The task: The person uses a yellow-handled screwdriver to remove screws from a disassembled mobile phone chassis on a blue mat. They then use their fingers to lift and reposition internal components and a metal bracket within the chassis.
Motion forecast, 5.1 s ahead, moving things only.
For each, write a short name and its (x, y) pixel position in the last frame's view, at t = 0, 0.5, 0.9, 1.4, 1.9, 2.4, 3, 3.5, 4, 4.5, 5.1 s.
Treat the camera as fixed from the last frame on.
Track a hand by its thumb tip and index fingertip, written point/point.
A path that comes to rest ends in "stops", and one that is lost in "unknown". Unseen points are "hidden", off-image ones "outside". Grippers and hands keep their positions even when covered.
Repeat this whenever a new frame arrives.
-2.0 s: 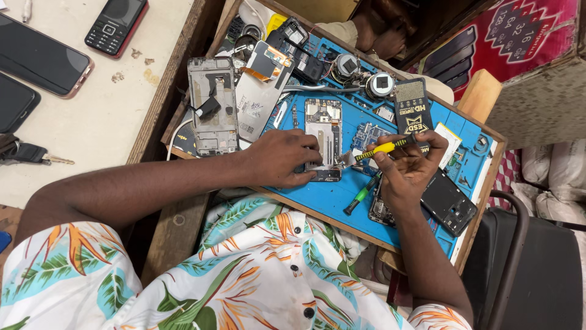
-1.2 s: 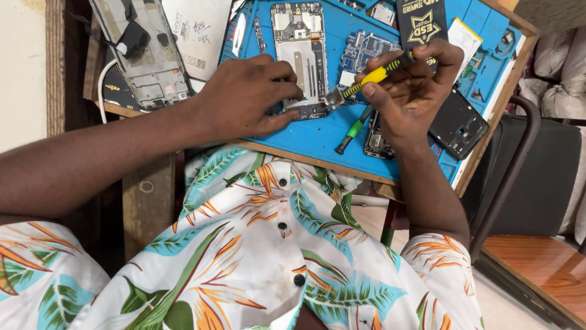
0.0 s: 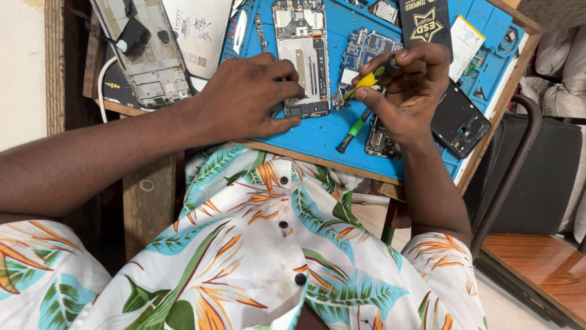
yellow and black screwdriver: (368, 81) (391, 68) (394, 70) (393, 71) (392, 71) (396, 68) (395, 75) (387, 76) (379, 83) (380, 82) (374, 87)
left hand: (293, 124)/(292, 96) (318, 130)/(311, 105) (318, 111)/(315, 107) (317, 110)/(315, 107) (315, 107)/(311, 99) (309, 111)/(303, 106) (308, 112)/(275, 104) (306, 112)/(264, 104) (309, 112)/(266, 107) (310, 122)/(289, 109) (295, 125)/(283, 114)
right hand: (361, 90)/(401, 59) (382, 78)/(437, 44) (385, 80)/(442, 49) (384, 82)/(442, 49) (383, 83)/(442, 50) (387, 79)/(447, 48) (390, 79)/(445, 50) (379, 87)/(433, 61) (370, 92)/(426, 68) (370, 91)/(427, 63) (370, 95)/(411, 67)

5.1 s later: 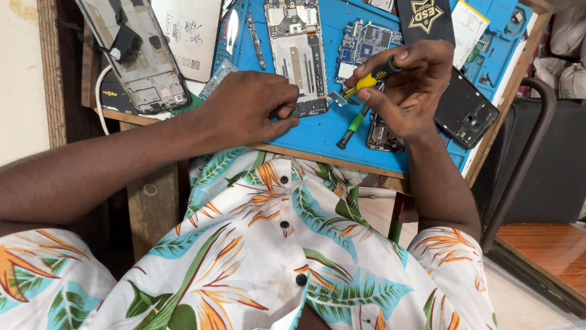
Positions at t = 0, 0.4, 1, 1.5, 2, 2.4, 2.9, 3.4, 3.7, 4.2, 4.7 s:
yellow and black screwdriver: (367, 82) (361, 86) (361, 87) (359, 89) (374, 79) (380, 80) (382, 79) (391, 74) (391, 74) (393, 70) (401, 67)
left hand: (291, 125)/(277, 114) (291, 124)/(276, 114) (290, 124)/(276, 112) (291, 124)/(276, 112) (311, 122)/(304, 110) (309, 122)/(306, 115) (312, 120)/(309, 115) (313, 109)/(313, 111) (313, 105)/(313, 109) (312, 101)/(313, 105) (308, 93)/(313, 96)
right hand: (364, 90)/(402, 59) (356, 95)/(393, 63) (358, 93)/(394, 63) (356, 96)/(392, 65) (371, 85)/(423, 51) (375, 92)/(429, 54) (374, 93)/(429, 48) (384, 89)/(442, 47) (383, 88)/(443, 47) (385, 83)/(445, 47) (391, 78)/(455, 47)

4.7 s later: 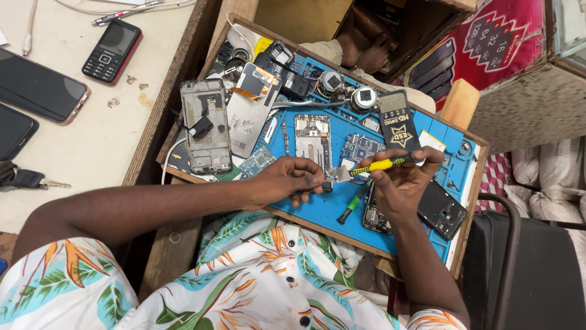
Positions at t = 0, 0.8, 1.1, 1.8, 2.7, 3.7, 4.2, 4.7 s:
yellow and black screwdriver: (380, 165) (377, 167) (374, 173) (375, 173) (376, 169) (387, 157) (370, 171) (362, 176)
left hand: (318, 180)/(321, 184) (319, 179)/(323, 184) (319, 175)/(323, 185) (320, 175)/(323, 180) (321, 179)/(324, 184) (306, 201)/(306, 183) stops
right hand: (375, 172)/(412, 154) (369, 174)/(409, 159) (366, 179)/(409, 172) (366, 179)/(409, 171) (362, 175)/(408, 162) (378, 166)/(420, 147) (366, 180)/(395, 158) (357, 184)/(381, 163)

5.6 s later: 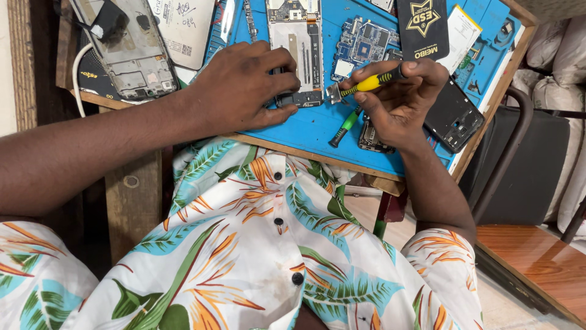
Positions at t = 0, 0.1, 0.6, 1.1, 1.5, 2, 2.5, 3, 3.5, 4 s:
yellow and black screwdriver: (368, 83) (366, 83) (357, 89) (359, 88) (360, 84) (359, 82) (356, 85) (362, 86) (363, 82) (359, 87)
right hand: (360, 94)/(402, 65) (359, 95)/(401, 66) (348, 99)/(385, 76) (362, 99)/(393, 76) (358, 96)/(394, 71) (363, 94)/(394, 73) (363, 94)/(390, 75) (366, 95)/(398, 76) (363, 93)/(397, 69) (366, 98)/(392, 81)

